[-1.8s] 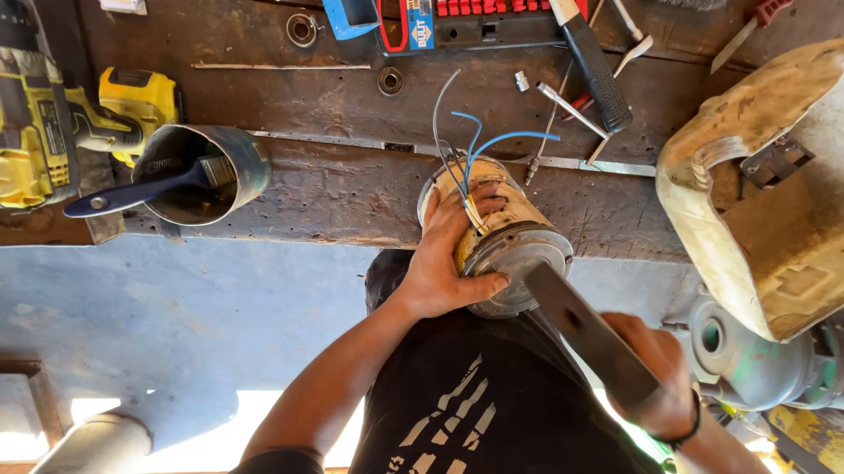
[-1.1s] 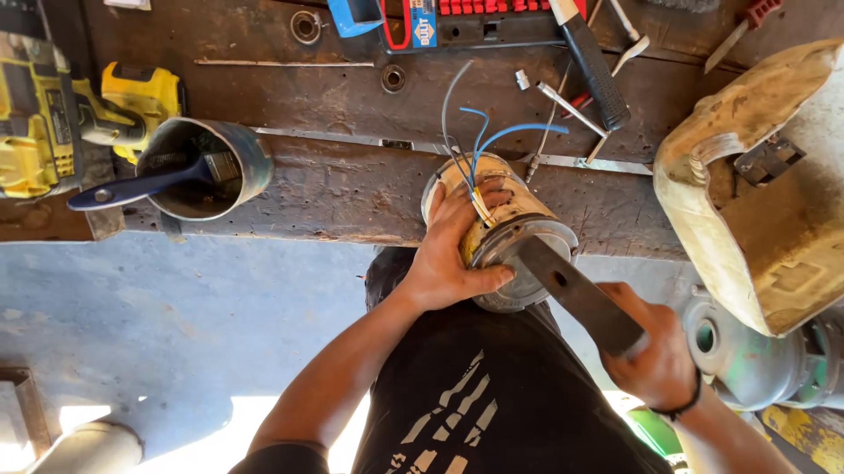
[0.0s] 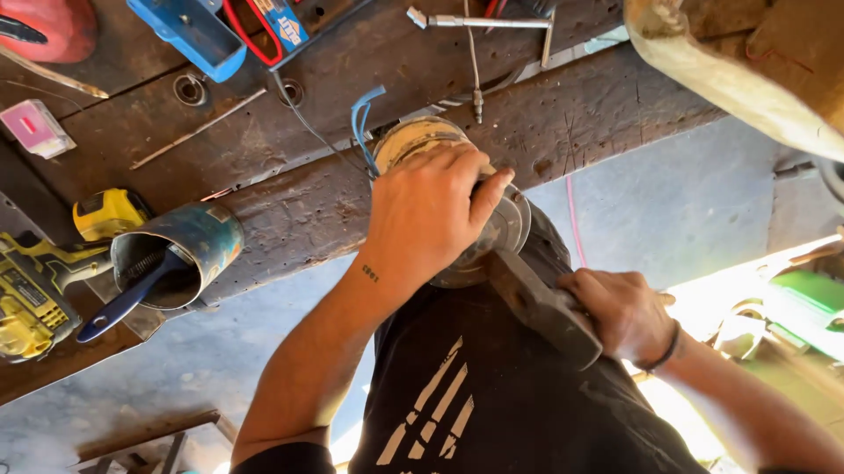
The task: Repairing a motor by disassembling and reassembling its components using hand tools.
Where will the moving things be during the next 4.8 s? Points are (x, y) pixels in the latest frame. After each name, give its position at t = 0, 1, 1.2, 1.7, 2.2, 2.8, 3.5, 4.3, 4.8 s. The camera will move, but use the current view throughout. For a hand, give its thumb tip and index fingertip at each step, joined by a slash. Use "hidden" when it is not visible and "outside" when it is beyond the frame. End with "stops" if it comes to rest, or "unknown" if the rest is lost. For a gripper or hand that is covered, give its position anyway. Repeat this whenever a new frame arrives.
cream cylindrical motor with wires: (451, 200) (435, 202) (433, 204) (438, 202) (466, 198) (461, 198) (462, 194) (414, 208) (418, 212)
yellow-handled steel hammer: (561, 308) (587, 326) (544, 275) (552, 278) (574, 145) (568, 134) stops
long thin dark bolt: hidden hidden hidden hidden hidden (778, 5) (813, 33) (481, 234) (471, 237)
left hand: (509, 171)/(477, 181) (468, 155)/(452, 193) (472, 153)/(454, 183) (474, 155)/(455, 185) (438, 210)/(440, 192) (427, 211)/(413, 230) (417, 213)/(410, 214) (401, 219)/(420, 208) (418, 221)/(427, 211)
right hand: (564, 300)/(562, 292) (581, 327)/(582, 301) (552, 275)/(553, 275) (547, 286)/(556, 270) (559, 155)/(568, 134) (779, 20)/(791, 13) outside (530, 265)/(549, 248) (507, 263)/(526, 254)

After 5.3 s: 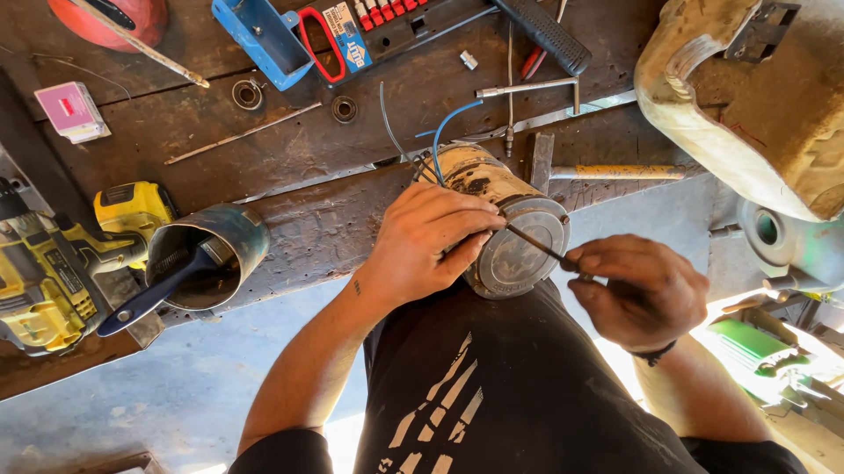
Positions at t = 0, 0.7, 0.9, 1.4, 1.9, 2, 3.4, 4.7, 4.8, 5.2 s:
cream cylindrical motor with wires: (496, 219) (496, 215) (496, 214) (490, 212) (491, 217) (484, 216) (462, 214) stops
long thin dark bolt: (538, 245) (540, 255) (534, 249) (511, 229) (507, 227) (507, 227) hidden hidden hidden hidden
left hand: (489, 229)/(502, 224) (488, 229)/(504, 222) (491, 226)/(500, 217) (465, 219)/(475, 206) (445, 207)/(462, 195) (437, 204)/(448, 189) (401, 198)/(405, 197) (407, 204)/(413, 202) stops
right hand: (571, 275)/(591, 265) (572, 294)/(597, 285) (555, 276)/(578, 269) (520, 243)/(527, 233) (504, 238)/(561, 257) (506, 247)/(549, 233) (492, 220)/(523, 244) (496, 222)/(529, 253) (490, 222)/(527, 242) (493, 214)/(524, 245)

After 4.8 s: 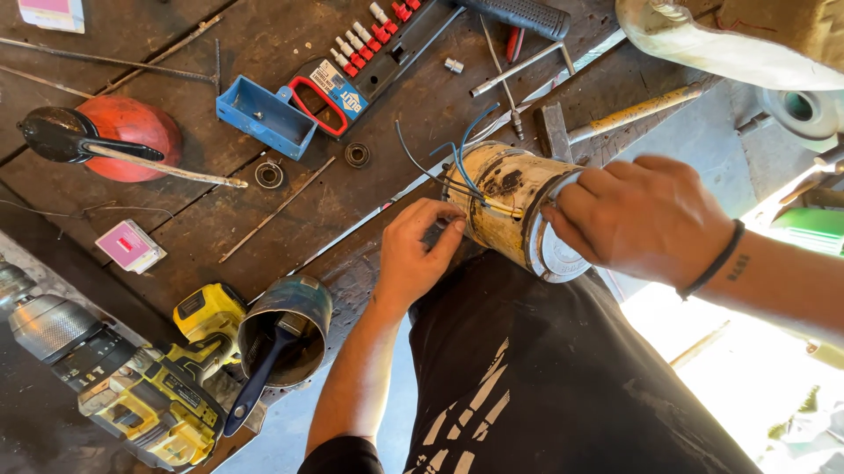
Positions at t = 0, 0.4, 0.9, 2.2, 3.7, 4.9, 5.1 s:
cream cylindrical motor with wires: (520, 211) (520, 210) (520, 210) (518, 190) (546, 206) (561, 182) (560, 173)
left hand: (459, 221)/(462, 217) (458, 219)/(461, 217) (490, 223)/(489, 212) (487, 254)/(487, 242) (459, 211)/(390, 210) (555, 208)/(557, 207) (551, 207)/(554, 208)
right hand: (547, 209)/(590, 215) (548, 200)/(590, 219) (552, 219)/(588, 213) (551, 221)/(575, 207) (562, 206)/(559, 201) (606, 147)/(603, 145) (620, 126)/(615, 128)

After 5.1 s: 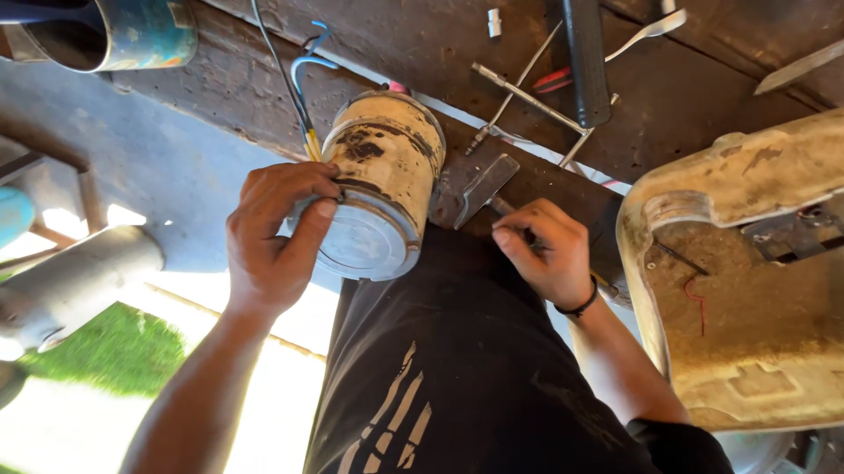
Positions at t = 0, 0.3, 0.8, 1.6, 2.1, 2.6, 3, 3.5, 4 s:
cream cylindrical motor with wires: (376, 184) (371, 182) (364, 185) (360, 173) (384, 183) (388, 188) (381, 179) stops
long thin dark bolt: (681, 258) (681, 258) (681, 258) (687, 258) (611, 294) (526, 335) (362, 327) (371, 326) (365, 320)
left hand: (330, 192)/(333, 197) (333, 200)/(325, 186) (335, 197)/(313, 207) (329, 189)/(334, 174) (309, 170)/(355, 193) (340, 176)/(353, 185) (348, 277)/(357, 292) (365, 295)/(371, 315) (362, 293)/(363, 308)
right hand: (499, 228)/(499, 227) (543, 225)/(540, 222) (546, 223)/(543, 217) (711, 286)/(722, 274) (664, 265)/(674, 253) (540, 396)/(556, 396) (349, 382)/(358, 390) (358, 360)/(369, 373) (347, 349)/(355, 362)

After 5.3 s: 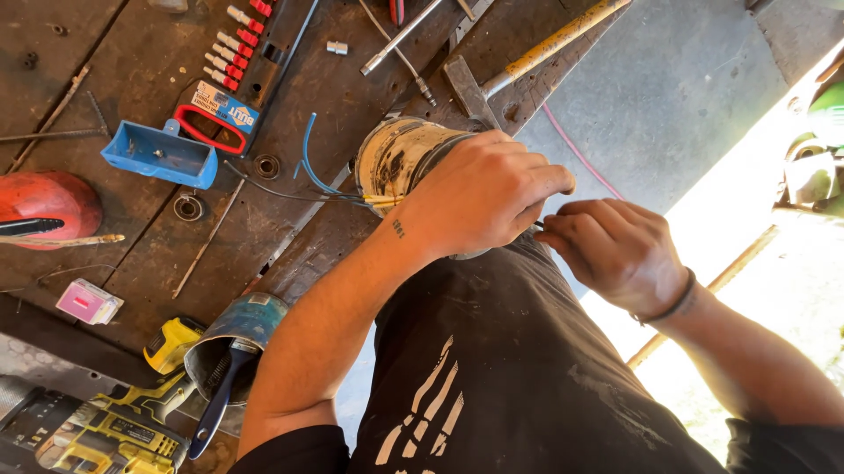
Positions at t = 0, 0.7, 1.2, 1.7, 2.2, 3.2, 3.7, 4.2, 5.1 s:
steel T-handle socket wrench: (402, 33) (402, 33) (402, 33) (402, 33) (418, 19) (648, 217) (611, 237) (613, 229) (600, 225)
left hand: (539, 196)/(561, 190) (541, 190)/(558, 182) (538, 187)/(561, 181) (544, 179)/(567, 174) (382, 66)/(382, 45) (566, 224)/(560, 222) (548, 225)/(565, 224) (553, 229)/(555, 221) (563, 244)/(546, 224)
right hand: (540, 236)/(561, 232) (527, 210)/(552, 220) (531, 204)/(550, 221) (526, 201)/(545, 216) (589, 154)/(592, 157) (608, 234)/(607, 217) (585, 246)/(592, 225) (572, 235)/(587, 215) (656, 222)/(678, 273)

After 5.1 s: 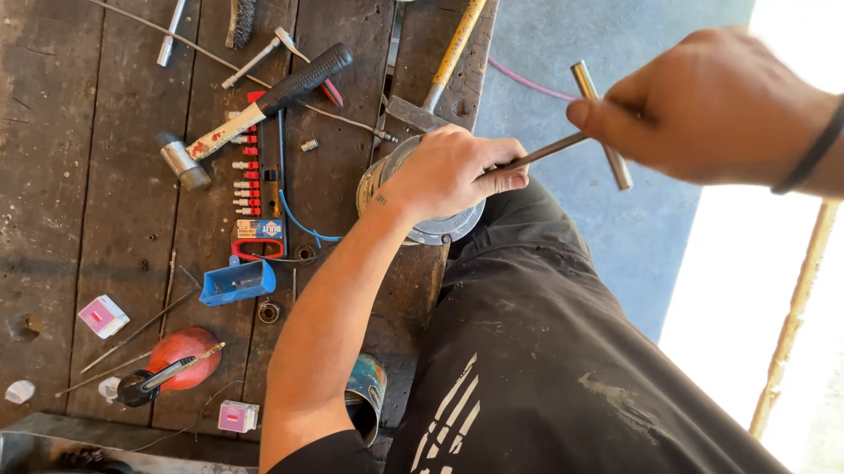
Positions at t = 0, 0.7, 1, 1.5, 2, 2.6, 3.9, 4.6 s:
steel T-handle socket wrench: (551, 149) (556, 156) (556, 157) (554, 161) (553, 167) (555, 154) (543, 160) (541, 170)
right hand: (573, 118)/(636, 145) (600, 157)/(614, 110) (622, 127)/(602, 73) (598, 154)/(612, 125) (572, 149)/(637, 157) (604, 110)/(610, 96) (583, 126)/(575, 101) (565, 162)/(634, 173)

